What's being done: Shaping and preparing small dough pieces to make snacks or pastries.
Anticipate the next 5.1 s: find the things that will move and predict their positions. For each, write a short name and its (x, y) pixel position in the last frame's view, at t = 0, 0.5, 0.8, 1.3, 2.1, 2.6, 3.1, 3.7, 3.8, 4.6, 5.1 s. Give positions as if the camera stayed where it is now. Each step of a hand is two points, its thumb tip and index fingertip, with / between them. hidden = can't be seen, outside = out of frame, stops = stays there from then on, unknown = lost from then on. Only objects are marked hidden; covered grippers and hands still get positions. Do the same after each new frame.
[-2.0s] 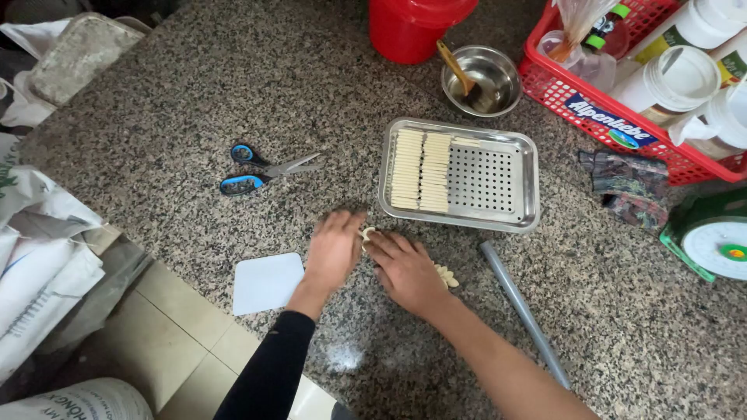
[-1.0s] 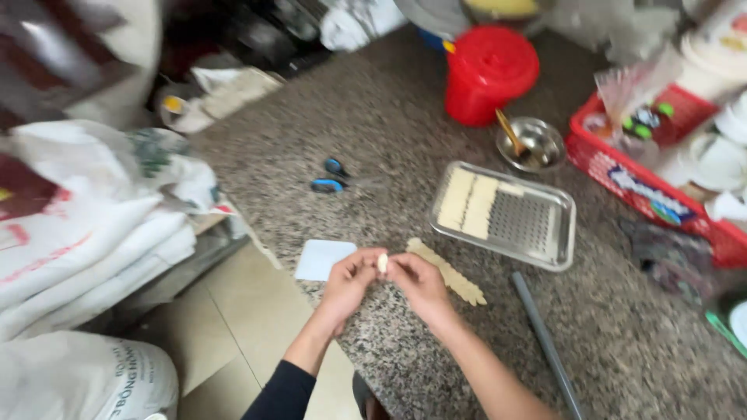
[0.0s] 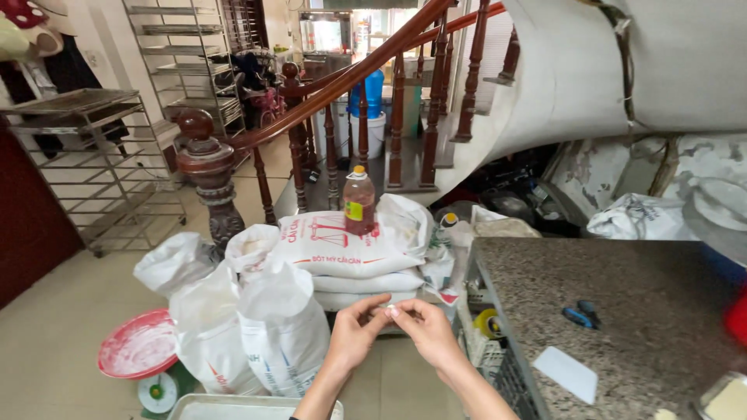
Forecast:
small dough piece: (390, 308) (380, 335) (442, 348) outside outside outside outside outside stops
left hand: (389, 312)/(389, 302) (374, 338)/(377, 333) (437, 353)/(439, 351) outside outside outside outside outside outside outside outside
right hand: (393, 311)/(389, 312) (381, 341)/(378, 339) (445, 351)/(441, 350) outside outside outside outside outside outside outside outside

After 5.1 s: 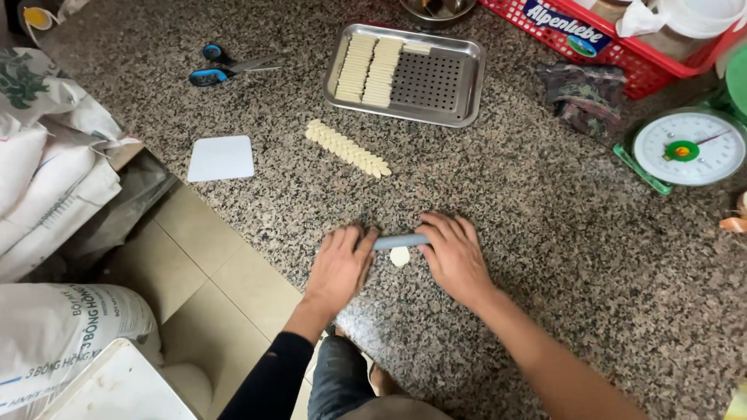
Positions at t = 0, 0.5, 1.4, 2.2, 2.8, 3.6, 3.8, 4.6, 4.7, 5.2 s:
gray rolling pin: (398, 241) (399, 237) (477, 240) (509, 254) stops
left hand: (371, 255)/(373, 230) (378, 231)/(370, 200) (374, 272)/(371, 236) (400, 265)/(399, 238) (396, 272)/(397, 243) (395, 273)/(395, 243) (396, 279)/(395, 249) (396, 281)/(395, 251) (397, 285)/(396, 257) (397, 286)/(397, 258)
right hand: (420, 247)/(419, 231) (424, 224)/(429, 201) (485, 254)/(497, 244) (423, 268)/(417, 248) (411, 272)/(409, 247) (403, 277)/(408, 250) (405, 278)/(409, 252) (409, 282)/(412, 256) (408, 286)/(410, 259) (410, 288)/(412, 259)

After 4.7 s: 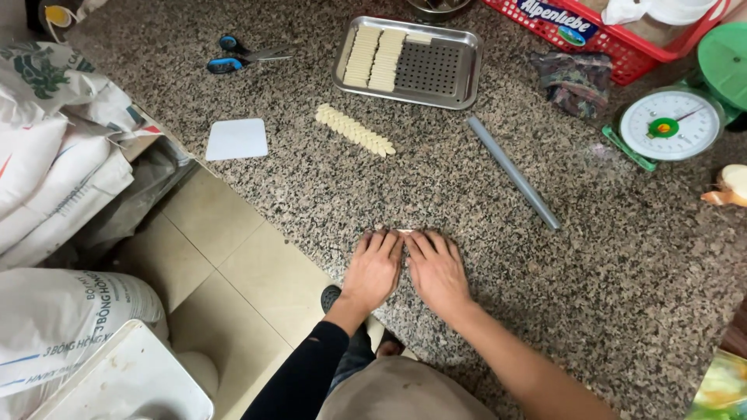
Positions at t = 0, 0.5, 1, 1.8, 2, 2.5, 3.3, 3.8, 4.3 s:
left hand: (400, 258)/(398, 232) (399, 259)/(399, 233) (398, 262)/(398, 236) (396, 249)/(397, 232) (395, 244)/(394, 234) (410, 262)/(402, 233) (401, 262)/(398, 231) (406, 251)/(401, 224) (400, 250)/(397, 220)
right hand: (410, 260)/(411, 235) (412, 261)/(413, 235) (411, 263)/(412, 239) (414, 247)/(415, 232) (414, 243)/(417, 237) (411, 264)/(411, 237) (421, 265)/(425, 233) (416, 256)/(415, 225) (419, 251)/(420, 221)

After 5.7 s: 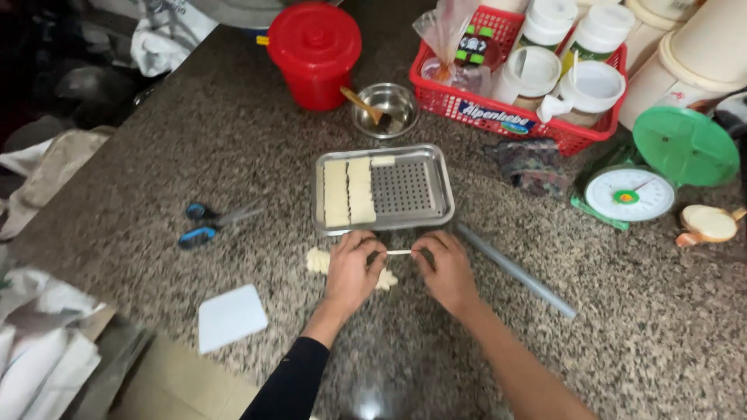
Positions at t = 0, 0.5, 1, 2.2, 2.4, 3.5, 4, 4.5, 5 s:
small dough piece: (398, 252) (385, 177) (387, 164) stops
small dough piece: hidden hidden hidden hidden hidden (295, 265) (292, 270) (302, 313) (366, 362)
left hand: (383, 258)/(381, 251) (370, 175)/(370, 170) (371, 162)/(372, 159) (279, 260)/(287, 241) (290, 280)/(305, 242) (287, 264)/(301, 248) (287, 285)/(293, 282) (307, 316)/(310, 297) (367, 366)/(362, 335)
right hand: (415, 256)/(419, 250) (398, 172)/(401, 168) (398, 158)/(400, 155) (332, 244)/(330, 236) (316, 278)/(305, 259) (304, 295)/(301, 265) (306, 294)/(299, 263) (320, 306)/(320, 302) (372, 353)/(370, 351)

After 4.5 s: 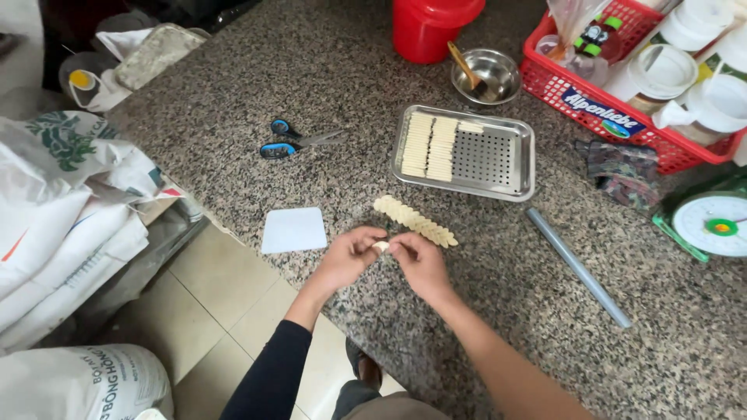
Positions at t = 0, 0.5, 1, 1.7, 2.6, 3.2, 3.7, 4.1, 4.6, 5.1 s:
gray rolling pin: (578, 267) (578, 267) (578, 267) (578, 267) (567, 292) (487, 343) (481, 337) (483, 324) (488, 320) (484, 332)
small dough piece: (381, 246) (430, 300) (482, 344) (483, 344) (475, 338) (486, 344) stops
left hand: (380, 252)/(385, 235) (429, 310)/(429, 282) (469, 341)/(474, 320) (481, 369)/(473, 335) (488, 368)/(482, 331) (468, 352)/(457, 316) (463, 325)/(454, 291) (462, 302)/(456, 269) (455, 331)/(460, 306) (456, 316)/(445, 285)
right hand: (393, 246)/(392, 243) (432, 301)/(429, 300) (504, 349)/(502, 329) (494, 367)/(488, 335) (577, 315)/(588, 304) (503, 352)/(498, 320) (493, 321)/(493, 293) (487, 298)/(491, 264) (497, 328)/(496, 304) (494, 311)/(494, 286)

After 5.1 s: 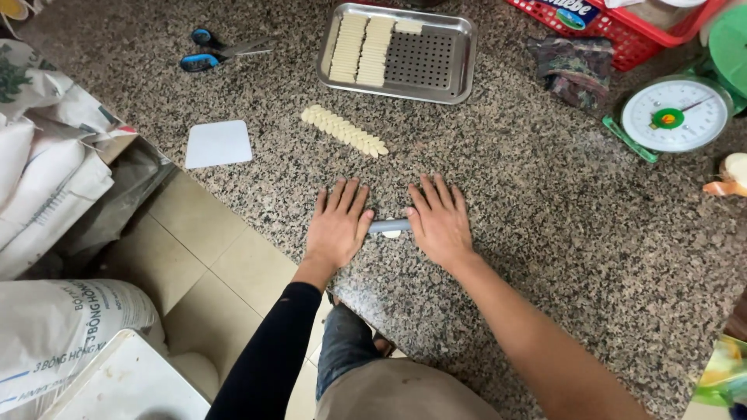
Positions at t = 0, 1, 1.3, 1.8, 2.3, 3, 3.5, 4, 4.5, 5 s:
gray rolling pin: (394, 225) (470, 200) (469, 180) (467, 174) stops
left hand: (370, 213)/(363, 185) (360, 251)/(354, 216) (367, 248)/(362, 217) (370, 249)/(365, 217) (386, 242)/(384, 219) (388, 246)/(384, 222) (389, 249)/(383, 223) (391, 256)/(384, 231) stops
right hand: (411, 207)/(414, 184) (473, 224)/(488, 216) (466, 202)/(484, 193) (426, 213)/(436, 189) (402, 243)/(401, 220) (399, 249)/(396, 222) (397, 251)/(396, 224) (396, 255)/(398, 229) (397, 258)/(396, 232) (397, 263)/(396, 235)

